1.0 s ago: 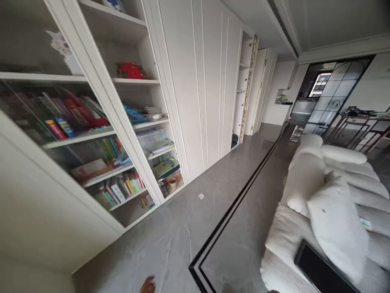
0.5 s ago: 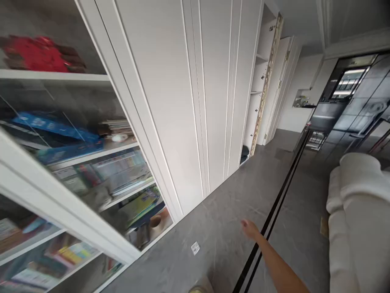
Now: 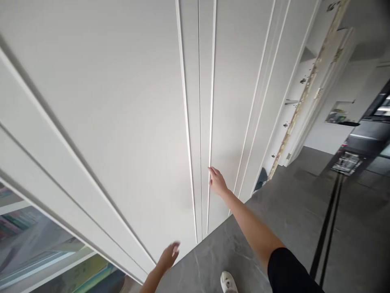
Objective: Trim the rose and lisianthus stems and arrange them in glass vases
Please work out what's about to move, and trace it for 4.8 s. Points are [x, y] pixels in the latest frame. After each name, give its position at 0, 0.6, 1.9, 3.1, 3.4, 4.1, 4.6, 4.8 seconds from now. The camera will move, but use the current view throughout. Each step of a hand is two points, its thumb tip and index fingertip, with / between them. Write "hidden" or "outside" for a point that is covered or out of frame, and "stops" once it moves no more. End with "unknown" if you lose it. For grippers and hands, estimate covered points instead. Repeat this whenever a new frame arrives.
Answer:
white cabinet door: [235, 114] [231, 125] [256, 169] stops
white cabinet door: [122, 122] [122, 122] [146, 138] [164, 219] stops
left hand: [185, 231]/[185, 225] [199, 174]/[200, 166] [196, 168]/[197, 170] [210, 203]/[207, 197] [203, 197]/[201, 191] [200, 199]/[200, 199] [196, 193]/[195, 193] [202, 213]/[202, 213]
right hand: [212, 180]/[207, 167] [204, 163]/[203, 156] [197, 156]/[201, 160] [202, 189]/[200, 191] [203, 194]/[202, 196] [210, 197]/[206, 196] [210, 195]/[209, 195] [213, 190]/[209, 191]

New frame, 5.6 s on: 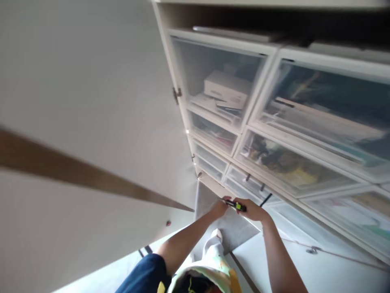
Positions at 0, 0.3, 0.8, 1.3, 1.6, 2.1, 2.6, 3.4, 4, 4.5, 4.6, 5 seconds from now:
black and green pruning shears: [236, 205] [217, 231] outside [2, 257] outside outside outside hidden hidden hidden hidden outside
left hand: [231, 208]/[235, 201] [184, 266]/[194, 257] outside/[152, 259] outside/[17, 236] outside outside outside unknown
right hand: [241, 214]/[234, 213] [230, 237]/[219, 239] outside outside outside outside outside unknown

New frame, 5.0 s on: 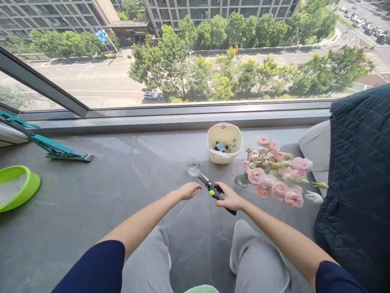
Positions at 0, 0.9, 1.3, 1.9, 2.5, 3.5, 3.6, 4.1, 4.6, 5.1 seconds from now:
black and green pruning shears: [214, 191] [210, 226] outside [236, 287] [277, 238] [259, 220] [258, 220] [258, 209] [246, 201] [240, 204]
left hand: [198, 192]/[203, 191] [207, 216]/[219, 213] outside [215, 249]/[221, 230] [243, 178]/[242, 174] [248, 176]/[247, 176] [248, 175]/[247, 176] [247, 176]/[247, 175] [243, 179]/[241, 177] [245, 176]/[245, 169]
right hand: [217, 205]/[214, 186] [208, 223]/[219, 208] outside [230, 257]/[239, 247] [279, 247]/[279, 226] [260, 232]/[262, 213] [260, 231]/[261, 212] [259, 219]/[258, 204] [244, 206]/[249, 197] [254, 195]/[263, 185]

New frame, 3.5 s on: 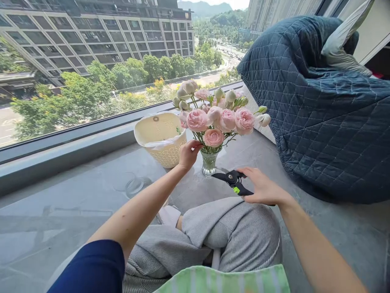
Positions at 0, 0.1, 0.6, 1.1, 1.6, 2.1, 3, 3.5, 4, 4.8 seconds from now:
black and green pruning shears: [234, 181] [233, 181] [232, 177] [223, 185] [216, 190] stops
branched pink rose stem: hidden hidden hidden hidden [199, 129] [193, 117] [199, 124] [200, 113] [199, 99] [197, 91]
bunch of pink roses and lisianthus: [219, 116] [219, 116] [219, 116] [219, 116] [219, 116] [220, 107] [227, 103] [228, 94] [231, 86] [233, 81]
left hand: [202, 145]/[201, 146] [201, 144]/[200, 146] [199, 145]/[199, 144] [200, 154]/[198, 154] [199, 148]/[195, 141] [201, 137]/[203, 135] [198, 141]/[188, 136] [205, 143]/[203, 144] [197, 137]/[196, 139] [207, 138]/[202, 129]
right hand: [245, 196]/[234, 173] [244, 196]/[234, 173] [240, 188]/[231, 173] [225, 192]/[224, 179] [222, 166]/[225, 151] [208, 143]/[219, 139] [220, 132]/[224, 128] [220, 117]/[224, 118] [224, 101]/[227, 108] [221, 99]/[228, 103]

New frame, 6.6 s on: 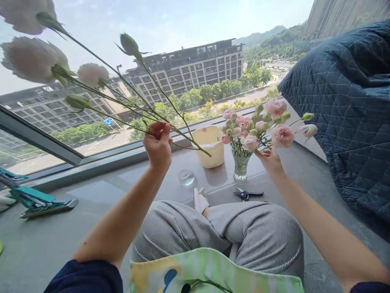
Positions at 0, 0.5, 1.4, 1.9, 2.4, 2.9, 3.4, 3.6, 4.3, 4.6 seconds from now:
black and green pruning shears: [245, 195] [245, 195] [246, 197] [248, 199] [243, 196] [211, 173] [199, 156] [201, 157] [201, 168] [201, 165]
branched pink rose stem: [116, 98] [125, 132] [163, 150] [165, 151] [167, 152] [169, 151] [174, 150] [170, 151] [178, 152] [156, 150]
left hand: [171, 123]/[167, 126] [159, 145]/[156, 148] [176, 163]/[176, 163] [178, 165]/[177, 164] [179, 164]/[178, 164] [178, 164]/[170, 163] [181, 164]/[176, 161] [179, 165]/[174, 162] [180, 163]/[174, 161] [172, 160]/[167, 160]
right hand: [254, 149]/[261, 147] [242, 192]/[240, 188] [250, 199]/[245, 193] [252, 207]/[245, 193] [247, 204]/[241, 189] [214, 180]/[211, 173] [202, 163]/[203, 156] [204, 163]/[205, 157] [206, 175]/[202, 165] [207, 172]/[202, 162]

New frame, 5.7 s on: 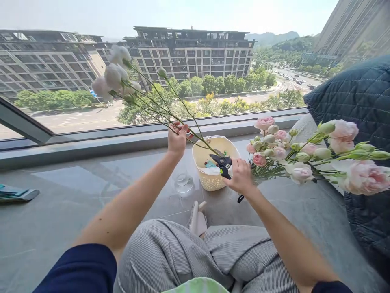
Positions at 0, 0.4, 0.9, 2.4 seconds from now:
branched pink rose stem: [149, 102] [156, 110] [160, 116] [159, 103]
left hand: [188, 123]/[180, 124] [187, 126]/[181, 129] [187, 130]/[182, 132] [186, 119]/[178, 122]

